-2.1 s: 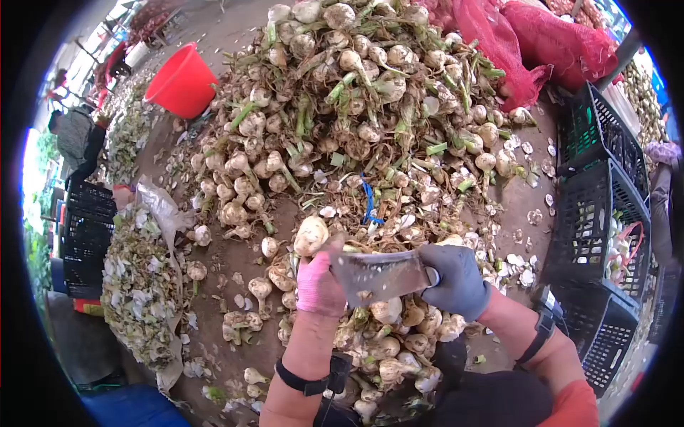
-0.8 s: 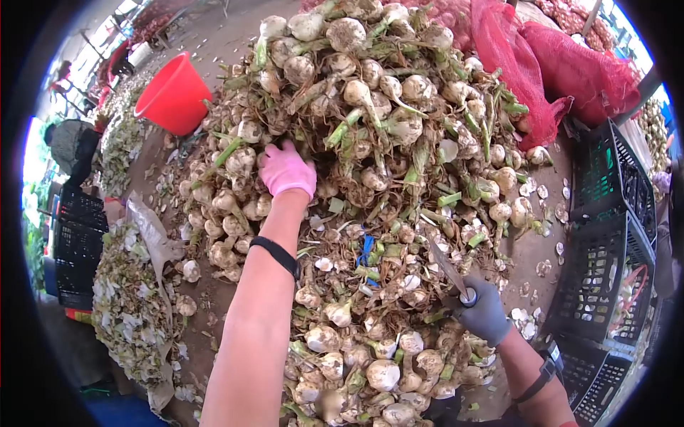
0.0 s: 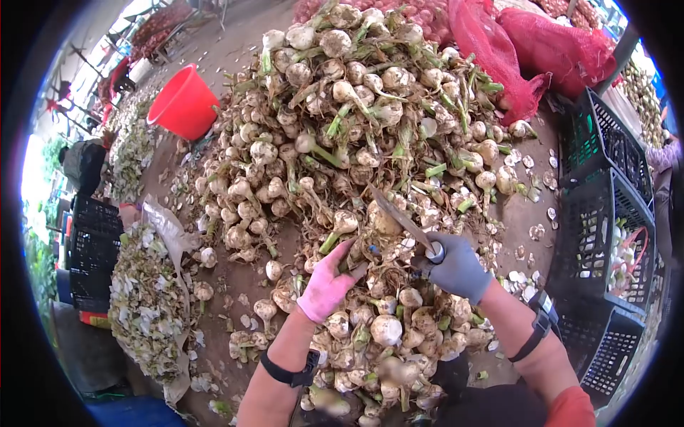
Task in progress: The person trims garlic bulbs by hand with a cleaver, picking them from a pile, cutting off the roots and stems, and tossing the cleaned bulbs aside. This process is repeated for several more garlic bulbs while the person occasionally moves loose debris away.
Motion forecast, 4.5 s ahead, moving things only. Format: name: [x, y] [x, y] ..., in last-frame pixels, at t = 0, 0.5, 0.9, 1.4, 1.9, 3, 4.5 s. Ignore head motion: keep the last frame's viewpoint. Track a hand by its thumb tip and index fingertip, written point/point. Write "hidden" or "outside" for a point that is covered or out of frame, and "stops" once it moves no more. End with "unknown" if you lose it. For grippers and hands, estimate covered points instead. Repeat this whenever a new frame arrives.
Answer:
steel cleaver: [404, 221] [422, 231] [371, 289] [360, 332] [426, 222] [421, 214] [357, 332]
large garlic bulb: [386, 216] [381, 239] [365, 265] [374, 288] [389, 332] [364, 367] hidden
garlic bulb with green stem: [345, 221] [345, 221] [345, 221] [345, 221] [345, 221] [345, 221] [366, 290]
left hand: [365, 271]/[360, 238] [358, 274]/[358, 244] [390, 300]/[369, 258] [386, 297]/[373, 268] [409, 342]/[398, 301] [328, 343]/[352, 320] [385, 302]/[356, 266]
right hand: [416, 260]/[421, 244] [427, 282]/[431, 270] [417, 312]/[413, 290] [406, 315]/[406, 297] [441, 242]/[438, 230] [433, 251]/[440, 240] [403, 320]/[400, 303]

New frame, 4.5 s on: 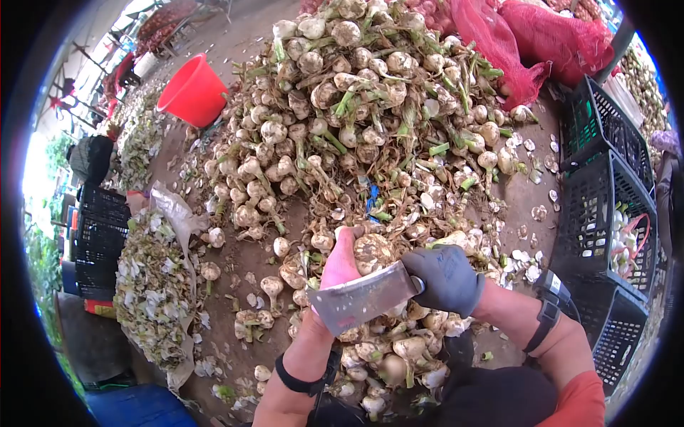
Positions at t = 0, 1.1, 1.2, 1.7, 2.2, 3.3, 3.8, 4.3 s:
steel cleaver: [363, 297] [410, 193] [426, 193] [423, 189] [376, 222] [349, 278] [374, 246] [421, 194]
garlic bulb with green stem: [372, 254] [343, 234] [321, 234] hidden hidden hidden hidden hidden
garlic bulb with dry stem: [314, 163] [314, 163] [314, 163] [315, 163] [374, 192] [362, 243] [373, 265] hidden
left hand: [391, 266]/[362, 231] [351, 246]/[360, 240] [344, 253]/[343, 233] [337, 188]/[319, 183] [374, 237]/[374, 223] [374, 271]/[354, 225] [393, 277]/[392, 253] [340, 248]/[328, 235]
right hand: [408, 285]/[405, 266] [436, 226]/[438, 220] [441, 223]/[445, 219] [428, 224]/[433, 216] [410, 242]/[406, 229] [408, 281]/[404, 261] [419, 250]/[415, 236] [433, 232]/[439, 220]

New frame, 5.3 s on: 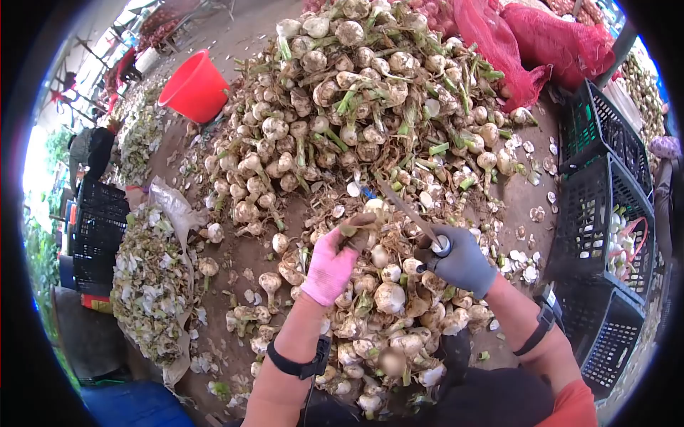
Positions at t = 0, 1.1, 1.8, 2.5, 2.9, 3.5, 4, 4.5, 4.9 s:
steel cleaver: [408, 211] [405, 209] [421, 208] [344, 226] [352, 266] [411, 188] [401, 196] [341, 269] [401, 196]
small garlic bulb: [374, 210] [185, 78] hidden hidden hidden hidden hidden hidden hidden
large garlic bulb: hidden hidden [277, 128] [346, 203] [352, 222] [353, 277] hidden hidden hidden
dirty garlic bulb: hidden hidden hidden hidden hidden hidden [317, 210] [355, 231] [382, 268]
left hand: [365, 233]/[364, 215] [161, 119]/[174, 117] [295, 137]/[263, 122] [367, 241]/[345, 183] [359, 230]/[345, 202] [356, 295]/[357, 254] [319, 224]/[310, 204] [363, 242]/[357, 209] [405, 280]/[380, 240]
right hand: [420, 255]/[422, 238] [414, 249]/[421, 243] [421, 242]/[425, 237] [390, 245]/[388, 225] [395, 254]/[397, 241] [429, 215]/[432, 207] [414, 231]/[419, 223] [397, 269]/[394, 252] [432, 228]/[434, 216]

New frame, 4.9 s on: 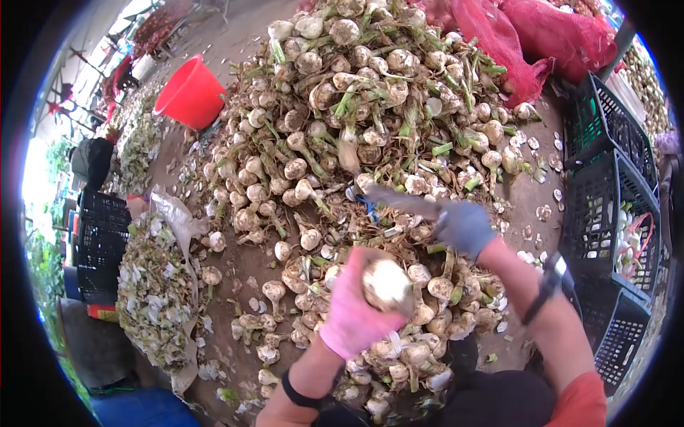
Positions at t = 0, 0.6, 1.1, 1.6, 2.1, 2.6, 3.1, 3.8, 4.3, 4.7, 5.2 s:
steel cleaver: [404, 202] [366, 256] [422, 188] [442, 193] [428, 198] [358, 251] [389, 212] [385, 250] [420, 190] [414, 196] [374, 244]
dirty garlic bulb: [386, 283] [362, 284] [348, 284] hidden hidden hidden hidden hidden hidden hidden hidden
white garlic bulb: [366, 183] [366, 183] [366, 183] [364, 206] hidden hidden hidden hidden hidden hidden hidden
garlic bulb with long stem: [303, 189] [303, 189] [303, 189] [303, 189] [324, 192] [366, 225] [398, 266] [347, 223] hidden hidden hidden
dirty garlic bulb: hidden hidden hidden hidden [296, 191] [296, 191] [296, 191] [296, 191] [294, 192] [289, 208] [308, 208]
left hand: [411, 294]/[384, 254] [321, 244]/[349, 228] [347, 279]/[346, 254] [371, 228]/[369, 201] [336, 203]/[318, 185] [382, 251]/[355, 201] [410, 270]/[418, 249] [346, 229]/[364, 220] [305, 194]/[280, 191] [295, 207]/[290, 206] [377, 246]/[351, 212]
right hand: [437, 233]/[440, 221] [406, 264]/[406, 247] [438, 222]/[443, 212] [446, 226]/[451, 221] [435, 236]/[442, 230] [412, 264]/[406, 243] [439, 231]/[436, 220] [424, 238]/[422, 227] [432, 221]/[438, 213] [426, 233]/[430, 222] [412, 255]/[408, 235]

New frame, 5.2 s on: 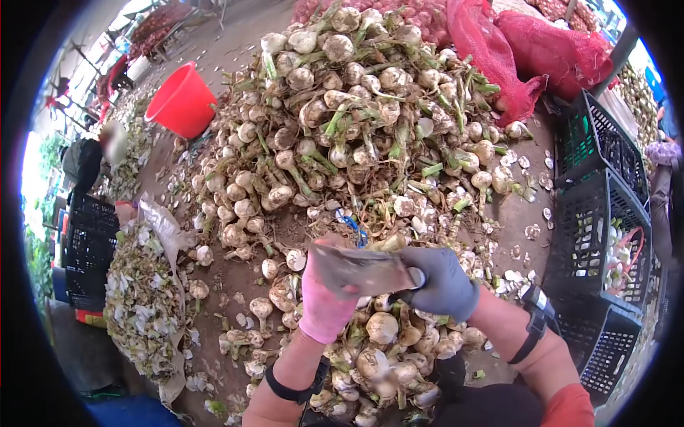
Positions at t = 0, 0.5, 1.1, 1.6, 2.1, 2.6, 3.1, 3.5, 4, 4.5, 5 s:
steel cleaver: [361, 270] [397, 257] [349, 305] [415, 216] [424, 221] [422, 217] [434, 224] [424, 227] [375, 251] [402, 246] [344, 314]
dirty garlic bulb: [296, 232] [335, 240] [358, 266] [307, 283] hidden hidden hidden hidden hidden hidden hidden
small garlic scrap: hidden hidden hidden hidden [307, 207] [195, 94] hidden hidden hidden hidden hidden
dirty garlic bulb: hidden [280, 195] [280, 195] [280, 195] [280, 195] [280, 195] [289, 206] [297, 215] [335, 264] [342, 248] [359, 268]
left hand: [365, 273]/[339, 239] [360, 258]/[327, 216] [384, 284]/[359, 237] [319, 310]/[318, 281] [322, 220]/[312, 207] [202, 122]/[208, 119] [297, 175]/[282, 156] [307, 221]/[285, 205] [345, 267]/[324, 244] [373, 270]/[336, 224] [386, 279]/[352, 246]
right hand: [400, 281]/[395, 262] [428, 283]/[431, 272] [404, 301]/[398, 284] [426, 246]/[430, 238] [430, 250]/[434, 241] [427, 251]/[432, 241] [435, 256]/[441, 246] [431, 266]/[436, 253] [396, 281]/[401, 268] [429, 279]/[432, 272] [401, 302]/[396, 288]

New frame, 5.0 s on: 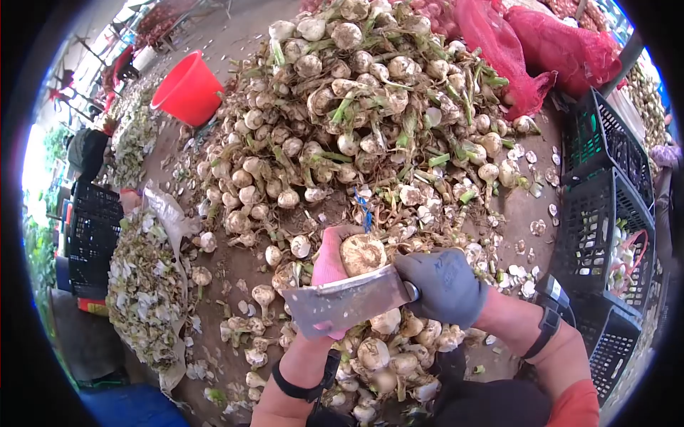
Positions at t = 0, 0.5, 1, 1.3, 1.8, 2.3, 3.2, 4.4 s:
steel cleaver: [347, 301] [415, 198] [418, 212] [395, 223] [417, 222] [392, 240] [408, 205] [363, 292]
dirty garlic bulb: [363, 255] [321, 275] hidden hidden hidden hidden hidden hidden
garlic bulb with green stem: [313, 195] [313, 195] [332, 205] [330, 227] [334, 257] [345, 243] [350, 273] hidden
dirty garlic bulb: hidden hidden hidden hidden hidden [308, 203] [308, 203] [368, 255]
left hand: [391, 266]/[358, 232] [336, 305]/[329, 267] [338, 206]/[325, 200] [330, 234]/[335, 214] [350, 266]/[341, 240] [369, 257]/[346, 219] [358, 286]/[355, 255] [391, 275]/[365, 241]
right hand: [405, 290]/[401, 276] [432, 225]/[434, 214] [424, 245]/[429, 237] [416, 255]/[414, 237] [437, 253]/[441, 247] [429, 268]/[423, 251] [420, 234]/[425, 226] [410, 267]/[414, 257]

